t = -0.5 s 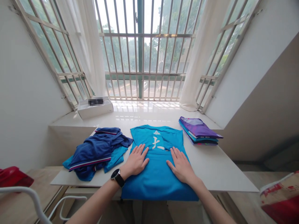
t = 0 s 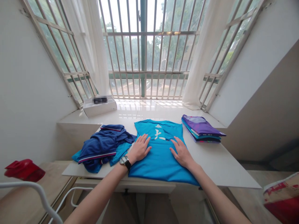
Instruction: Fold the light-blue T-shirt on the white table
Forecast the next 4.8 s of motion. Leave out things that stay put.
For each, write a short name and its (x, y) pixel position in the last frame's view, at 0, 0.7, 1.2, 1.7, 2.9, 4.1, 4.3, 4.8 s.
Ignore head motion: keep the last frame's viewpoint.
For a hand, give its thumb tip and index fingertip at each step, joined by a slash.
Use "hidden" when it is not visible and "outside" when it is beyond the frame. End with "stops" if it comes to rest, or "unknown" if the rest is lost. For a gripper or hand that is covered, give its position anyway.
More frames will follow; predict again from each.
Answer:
light-blue T-shirt: (161, 152) (162, 155) (165, 161) (167, 172) (164, 154) (158, 150) (157, 152) (157, 140)
left hand: (151, 149)/(151, 139) (143, 187)/(147, 162) (126, 186)/(142, 175) (125, 187)/(129, 182) (139, 136)/(140, 132) (151, 150)/(148, 142) (150, 154)/(146, 152) (157, 144)/(157, 136)
right hand: (171, 149)/(171, 142) (192, 183)/(183, 166) (205, 197)/(193, 183) (223, 203)/(212, 190) (188, 141)/(188, 139) (161, 147)/(168, 140) (158, 146)/(162, 137) (162, 131)/(161, 129)

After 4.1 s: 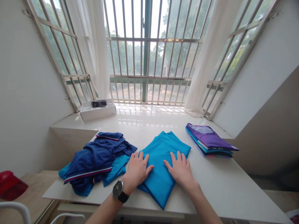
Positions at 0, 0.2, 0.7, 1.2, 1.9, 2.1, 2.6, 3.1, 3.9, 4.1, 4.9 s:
light-blue T-shirt: (162, 165) (161, 168) (159, 152) (156, 148) (156, 153) (155, 154) (155, 153) (158, 153) (157, 153) (157, 153) (157, 150)
left hand: (153, 166)/(149, 155) (152, 171)/(147, 167) (160, 157)/(160, 147) (158, 155)/(158, 145) (149, 170)/(151, 168) (144, 182)/(147, 176) (138, 177)/(146, 174) (145, 157)/(145, 158) unknown
right hand: (165, 160)/(172, 152) (161, 160)/(165, 149) (166, 141)/(164, 139) (159, 151)/(156, 146) (166, 162)/(163, 158) (166, 161)/(163, 159) (161, 168)/(159, 170) (158, 172)/(156, 165) (165, 160)/(163, 160) (166, 161)/(163, 163) (164, 167)/(159, 160)

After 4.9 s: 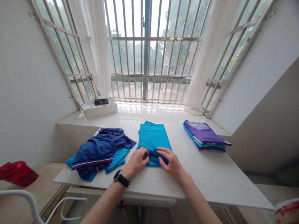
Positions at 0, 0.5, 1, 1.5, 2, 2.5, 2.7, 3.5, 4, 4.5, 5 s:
light-blue T-shirt: (154, 143) (154, 142) (155, 144) (155, 145) (153, 143) (160, 152) (163, 158) (166, 160) (166, 156) (165, 153) (159, 150)
left hand: (147, 156)/(149, 156) (146, 158)/(151, 160) (140, 159)/(148, 144) (133, 156)/(138, 160) (155, 159)/(155, 148) (154, 161)/(156, 157) (158, 159)/(156, 157) (159, 159)/(161, 150) (156, 159)/(159, 149) (157, 150)/(153, 143) (156, 139)/(151, 135)
right hand: (160, 158)/(156, 152) (160, 158)/(153, 155) (162, 164)/(154, 160) (160, 157)/(157, 153) (159, 158)/(161, 148) (160, 168)/(165, 160) (158, 175)/(164, 173) (174, 165)/(173, 160) (175, 162)/(175, 156) (171, 159)/(173, 156) (162, 155)/(164, 156)

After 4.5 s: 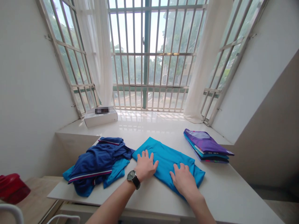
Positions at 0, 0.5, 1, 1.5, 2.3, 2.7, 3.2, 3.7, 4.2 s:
light-blue T-shirt: (166, 164) (160, 161) (155, 163) (156, 163) (154, 162) (154, 162) (154, 161) (154, 159) (155, 159)
left hand: (158, 161)/(153, 154) (156, 150)/(151, 145) (156, 152)/(156, 144) (157, 164)/(156, 165) (165, 187)/(162, 177) (160, 179)/(160, 175) (159, 170)/(159, 170) (159, 169)/(159, 169) (153, 187)/(160, 178)
right hand: (172, 172)/(174, 168) (163, 167)/(165, 169) (157, 164)/(156, 169) (168, 161)/(166, 162) (175, 177)/(173, 176) (175, 170)/(175, 169) (167, 198)/(163, 196) (166, 176)/(167, 181) (173, 181)/(174, 169)

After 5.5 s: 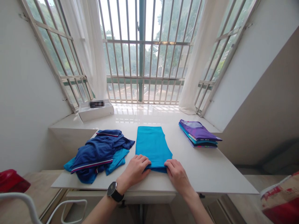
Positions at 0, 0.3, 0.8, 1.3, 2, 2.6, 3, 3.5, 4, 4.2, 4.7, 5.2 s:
light-blue T-shirt: (153, 147) (153, 147) (153, 147) (153, 147) (153, 148) (158, 154) (164, 157) (161, 150) (156, 145) stops
left hand: (149, 169)/(151, 166) (157, 168)/(160, 165) (138, 166)/(146, 166) (137, 167)/(144, 169) (146, 167)/(148, 159) (179, 208)/(174, 177) (160, 154)/(161, 145) (151, 145)/(147, 136) (148, 139)/(144, 135) stops
right hand: (169, 166)/(164, 166) (168, 165)/(164, 166) (168, 166)/(163, 167) (170, 168)/(165, 171) (168, 178)/(164, 170) (180, 159)/(179, 159) (173, 153)/(182, 146) (169, 147)/(175, 140) (165, 140)/(170, 133) stops

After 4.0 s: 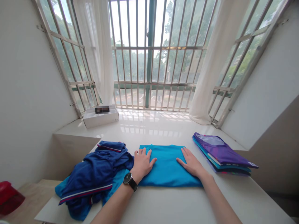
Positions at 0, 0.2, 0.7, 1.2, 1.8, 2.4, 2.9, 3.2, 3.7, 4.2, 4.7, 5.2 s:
light-blue T-shirt: (165, 165) (166, 165) (165, 166) (165, 166) (165, 165) (166, 165) (166, 166) (166, 166) (166, 168) (173, 174) (177, 176) (177, 176)
left hand: (155, 158)/(151, 150) (156, 157)/(151, 149) (157, 159)/(151, 148) (157, 159)/(152, 148) (156, 159)/(152, 148) (156, 159)/(152, 149) (156, 161)/(152, 150) (157, 161)/(152, 150) (156, 159)/(152, 153) (160, 163)/(154, 163) (164, 171)/(156, 173) (163, 175)/(161, 173)
right hand: (177, 159)/(181, 149) (175, 155)/(179, 148) (174, 156)/(181, 149) (174, 156)/(181, 149) (174, 155)/(180, 148) (176, 154)/(180, 149) (175, 157)/(178, 149) (175, 157)/(177, 151) (179, 158)/(180, 158) (178, 157)/(181, 151) (174, 160)/(176, 150) (177, 159)/(182, 151)

